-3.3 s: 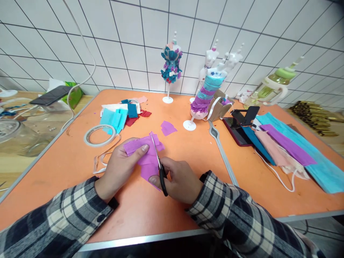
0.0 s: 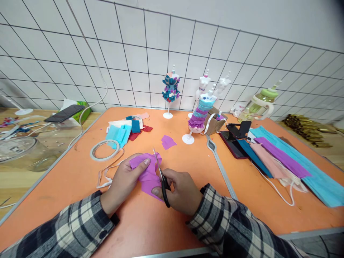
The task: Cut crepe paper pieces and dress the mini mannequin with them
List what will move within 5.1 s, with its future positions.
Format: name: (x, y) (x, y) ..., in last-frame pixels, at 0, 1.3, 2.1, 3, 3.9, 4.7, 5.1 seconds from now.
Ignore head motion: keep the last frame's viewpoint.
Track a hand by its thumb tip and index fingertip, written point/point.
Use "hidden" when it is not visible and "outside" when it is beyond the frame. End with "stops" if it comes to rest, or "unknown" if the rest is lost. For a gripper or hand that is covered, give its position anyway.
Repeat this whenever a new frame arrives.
black-handled scissors: (162, 178) (159, 183) (160, 182) (160, 185) (182, 173) (186, 181) (186, 164)
large purple crepe paper piece: (149, 173) (147, 184) (149, 185) (148, 184) hidden (150, 150) (150, 150)
thin purple crepe paper strip: hidden hidden hidden hidden (159, 162) (165, 175) (157, 167)
right hand: (153, 192)/(166, 189) (151, 199)/(162, 195) (152, 196)/(161, 193) (151, 198)/(163, 195) (181, 174)/(177, 184) (191, 179)/(181, 194) (184, 170)/(175, 167)

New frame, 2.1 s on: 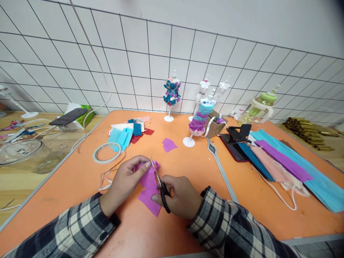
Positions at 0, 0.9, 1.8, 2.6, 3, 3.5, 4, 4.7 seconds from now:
black-handled scissors: (161, 185) (161, 187) (184, 176) (188, 184) (187, 168) (188, 164) (185, 169) (185, 169)
large purple crepe paper piece: (150, 188) (149, 187) hidden (151, 153) stops
thin purple crepe paper strip: hidden hidden (160, 164) (166, 177) (158, 170) (159, 174) (161, 168) (166, 182)
right hand: (153, 199)/(162, 195) (153, 201)/(164, 197) (182, 177)/(178, 187) (191, 181)/(181, 197) (185, 172)/(176, 170) (185, 175)/(185, 157) (158, 186)/(160, 168) (171, 181)/(166, 183)

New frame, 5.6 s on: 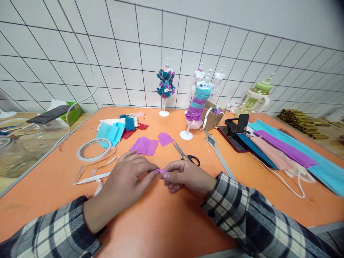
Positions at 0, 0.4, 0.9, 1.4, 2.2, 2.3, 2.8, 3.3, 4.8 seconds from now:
thin purple crepe paper strip: (162, 172) (162, 168) (160, 165) (159, 168) (158, 166) (157, 166) (162, 168) (163, 171) (163, 174)
left hand: (157, 171)/(158, 174) (159, 172)/(162, 177) (159, 169)/(163, 171) (161, 172)/(165, 180) (160, 170)/(162, 178) (160, 169)/(162, 176) (162, 173)/(165, 179) (162, 174)/(166, 177) (160, 170)/(166, 174)
right hand: (162, 175)/(163, 178) (162, 174)/(158, 172) (163, 171)/(159, 167) (162, 174)/(154, 171) (167, 172)/(159, 168) (167, 172)/(159, 168) (161, 173)/(166, 173) (164, 172)/(162, 171) (164, 178)/(169, 171)

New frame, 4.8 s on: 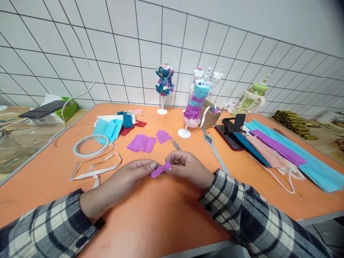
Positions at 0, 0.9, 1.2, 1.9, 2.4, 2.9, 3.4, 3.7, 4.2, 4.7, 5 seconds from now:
thin purple crepe paper strip: (161, 170) (161, 175) (164, 171) (167, 173) (155, 164) (164, 169) (159, 170) (169, 159) (158, 169) (159, 170) (161, 171)
left hand: (157, 166)/(164, 170) (158, 168)/(164, 175) (160, 173)/(161, 175) (165, 180)/(164, 181) (153, 166)/(161, 171) (163, 171)/(164, 178) (156, 166)/(159, 169) (152, 156)/(154, 176) (159, 169)/(160, 170) (155, 169)/(158, 168) (153, 170)/(159, 170)
right hand: (161, 173)/(166, 167) (160, 172)/(166, 167) (160, 170)/(166, 167) (159, 172)/(164, 168) (161, 168)/(165, 165) (161, 168)/(165, 165) (161, 169)/(165, 167) (169, 157)/(173, 157) (163, 171)/(163, 174) (158, 175)/(162, 172) (160, 171)/(163, 171)

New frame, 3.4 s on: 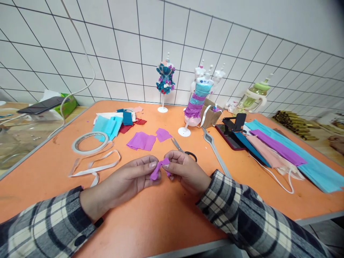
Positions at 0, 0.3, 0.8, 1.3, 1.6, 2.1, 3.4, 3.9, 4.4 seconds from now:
thin purple crepe paper strip: (159, 168) (169, 158) (157, 167) (158, 168) (161, 169) (162, 169) (162, 166) (157, 166) (157, 165)
left hand: (156, 164)/(159, 167) (152, 154)/(154, 174) (159, 167)/(159, 168) (155, 166)/(158, 166) (152, 168)/(159, 168) (149, 172)/(160, 170) (156, 162)/(157, 165) (157, 164)/(155, 169) (157, 166)/(155, 169)
right hand: (161, 167)/(165, 165) (170, 155)/(173, 156) (163, 169)/(162, 172) (158, 173)/(162, 170) (160, 168)/(163, 169) (159, 167)/(163, 169) (159, 167)/(162, 166) (156, 169)/(159, 168) (158, 168)/(162, 164)

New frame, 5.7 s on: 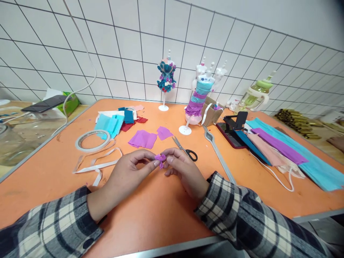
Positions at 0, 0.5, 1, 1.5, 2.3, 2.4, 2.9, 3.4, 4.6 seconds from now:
large purple crepe paper piece: (143, 139) (143, 139) (143, 139) (143, 139) (143, 139) (143, 139) (143, 139) (143, 139) (149, 150)
thin purple crepe paper strip: (160, 159) (159, 157) (156, 149) (155, 151) (157, 157) (158, 157) (160, 150) (161, 149) hidden
left hand: (159, 161)/(159, 163) (159, 159)/(156, 162) (153, 149)/(154, 147) (146, 145)/(146, 138) (152, 153)/(154, 161) (154, 155)/(156, 162) (156, 155)/(154, 165) (140, 147)/(141, 157) (136, 154)/(148, 156)
right hand: (166, 161)/(163, 157) (161, 157)/(164, 158) (163, 153)/(163, 134) (162, 156)/(158, 155) (161, 158)/(159, 163) (162, 160)/(159, 162) (166, 150)/(166, 149) (168, 152)/(168, 151) (194, 127)/(193, 138)

